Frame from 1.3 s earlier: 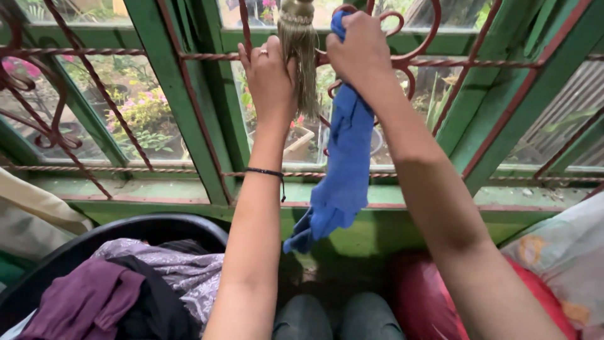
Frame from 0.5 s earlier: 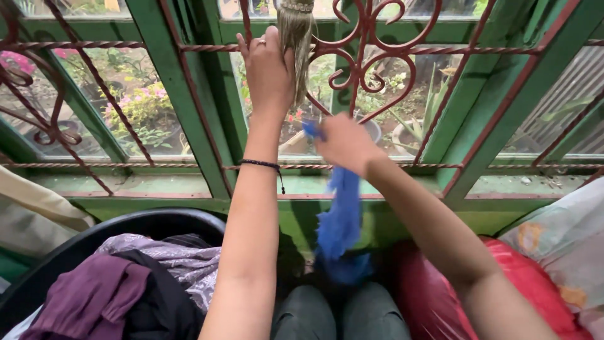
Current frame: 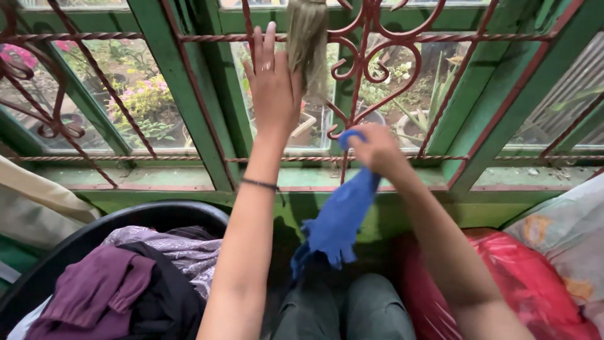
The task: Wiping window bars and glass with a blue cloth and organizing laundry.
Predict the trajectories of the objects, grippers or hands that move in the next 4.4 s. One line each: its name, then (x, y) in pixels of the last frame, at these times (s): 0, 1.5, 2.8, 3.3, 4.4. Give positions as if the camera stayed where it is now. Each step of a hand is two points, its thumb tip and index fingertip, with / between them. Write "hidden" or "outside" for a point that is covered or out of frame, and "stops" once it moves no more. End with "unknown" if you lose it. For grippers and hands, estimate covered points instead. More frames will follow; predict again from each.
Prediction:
blue cloth: (340, 212) (339, 189) (351, 225) (361, 208) (376, 155)
gold curtain tassel: (308, 40) (360, 35) stops
left hand: (296, 69)/(284, 49) (303, 207)/(305, 203) (319, 170)/(317, 167) (307, 164)/(305, 159) (341, 121)/(309, 79)
right hand: (349, 137)/(345, 137) (344, 161)/(341, 152) (376, 175)/(396, 157) (399, 169)/(385, 154) (398, 106)/(394, 89)

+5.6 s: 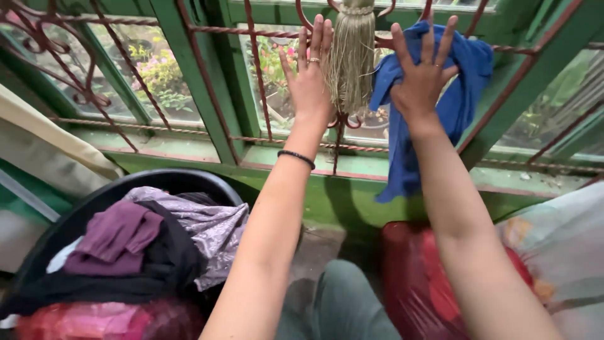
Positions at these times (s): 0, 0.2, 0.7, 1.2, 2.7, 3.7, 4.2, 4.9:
blue cloth: (444, 104) (449, 106) (432, 90) (461, 86) outside (453, 305) (457, 304) (440, 313)
full red plastic bag: (439, 283) (439, 283) (439, 283) (439, 283) (439, 283) (439, 283) (430, 300) (428, 319)
left hand: (311, 64)/(327, 19) (320, 65)/(337, 16) (393, 101)/(368, 12) (429, 77)/(426, 68) (570, 105)/(546, 20) (397, 283)/(389, 250) (400, 276)/(373, 249) (375, 275)/(369, 277)
right hand: (407, 74)/(394, 29) (418, 75)/(404, 25) (443, 50)/outside outside outside (471, 299)/(479, 284) (460, 287)/(452, 279) (454, 298)/(452, 286)

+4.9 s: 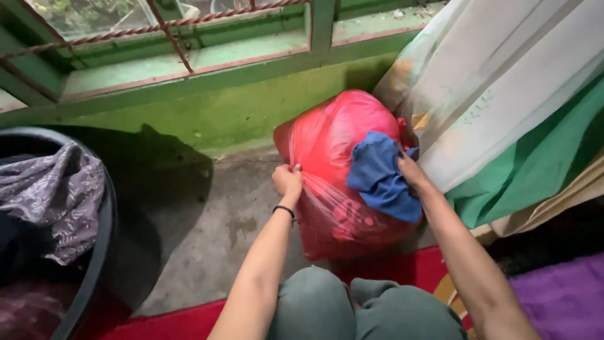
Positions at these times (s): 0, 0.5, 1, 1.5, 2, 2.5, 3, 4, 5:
blue cloth: (380, 176) (313, 197) (218, 220) (241, 124) outside hidden hidden hidden hidden
full red plastic bag: (342, 175) (249, 210) (153, 205) hidden hidden hidden hidden hidden hidden
left hand: (299, 164)/(293, 169) (226, 184)/(224, 189) (180, 181)/(168, 175) (247, 145)/(231, 117) outside unknown
right hand: (392, 151)/(388, 141) (321, 183)/(313, 175) (227, 189)/(220, 191) (251, 104)/(240, 96) outside unknown

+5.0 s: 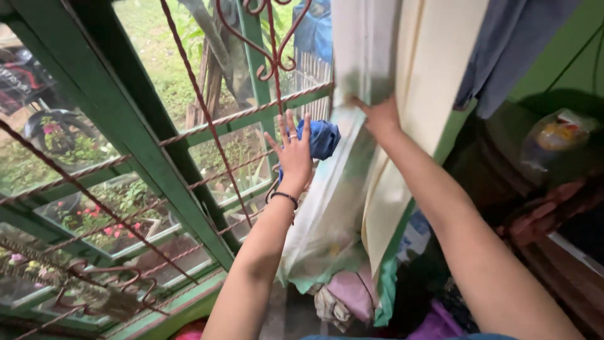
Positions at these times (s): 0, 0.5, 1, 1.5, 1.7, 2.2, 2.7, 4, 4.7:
blue cloth: (320, 140) (317, 140) (310, 137) (297, 15) outside outside outside (152, 197) outside
white, green and cream curtains: (387, 151) (458, 140) (403, 140) (359, 114) (366, 65) (362, 40) (409, 38) (359, 191) hidden
left hand: (299, 143)/(307, 113) (297, 142)/(304, 115) (293, 144)/(296, 112) (265, 32)/outside (261, 8)/outside outside outside (112, 203)/(115, 163) outside
right hand: (365, 123)/(353, 97) (406, 116)/(412, 106) (344, 100)/(338, 80) outside outside outside outside (164, 182)/(141, 155) outside

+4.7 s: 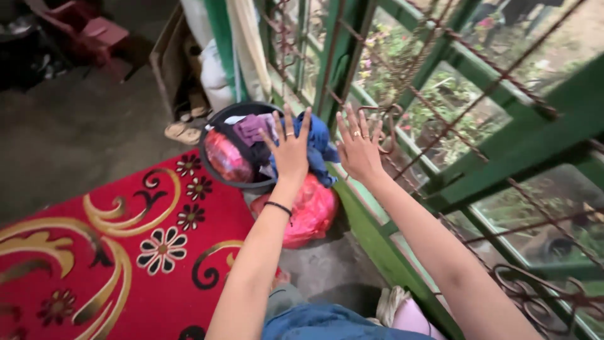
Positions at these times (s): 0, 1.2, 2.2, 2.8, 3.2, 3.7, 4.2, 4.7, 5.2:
blue cloth: (316, 144) (253, 143) (242, 151) (246, 153) (248, 155) (255, 124) (283, 115) (415, 187) (501, 216)
small clear bottle: hidden hidden hidden hidden hidden (280, 124) (309, 114) (474, 187) outside
pink spray cap with tube: hidden hidden hidden hidden hidden (275, 119) (309, 100) (488, 162) outside
left hand: (297, 137)/(307, 109) (240, 139)/(246, 118) (238, 145)/(246, 131) (246, 155)/(255, 134) (250, 151)/(259, 138) (258, 121)/(271, 108) (296, 113)/(313, 95) (434, 161)/(465, 148) (580, 222)/(598, 206)
right hand: (338, 143)/(340, 112) (275, 133)/(274, 109) (272, 150)/(276, 137) (280, 173)/(283, 171) (277, 171)/(279, 169) (278, 124)/(282, 122) (307, 114)/(316, 108) (468, 188)/(490, 186) outside

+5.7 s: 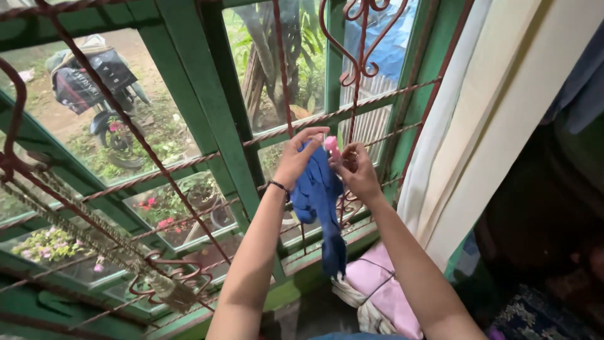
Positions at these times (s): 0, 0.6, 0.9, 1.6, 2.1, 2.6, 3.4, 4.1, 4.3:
blue cloth: (317, 194) (328, 200) (323, 203) (324, 208) (319, 212) (321, 215) (311, 218) (311, 226) (310, 229)
small clear bottle: (337, 158) (330, 156) (335, 155) (334, 170) (339, 175) (322, 187) (318, 200) (315, 210) (315, 213)
pink spray cap with tube: (330, 144) (315, 145) (322, 142) (317, 157) (283, 159) (282, 183) (275, 195) (271, 198) (270, 198)
left hand: (322, 138)/(328, 130) (330, 148)/(330, 147) (324, 159)/(318, 157) (322, 165)/(317, 161) (290, 155)/(299, 160) (283, 177)/(296, 177) (273, 186)/(284, 189) (273, 190)/(284, 192) (274, 190)/(285, 195)
right hand: (334, 161)/(343, 151) (325, 160)/(331, 149) (327, 155)/(336, 150) (325, 172)/(332, 164) (332, 178)/(337, 169) (322, 192)/(319, 182) (316, 205)/(314, 194) (309, 215)/(311, 208) (307, 217)/(310, 210)

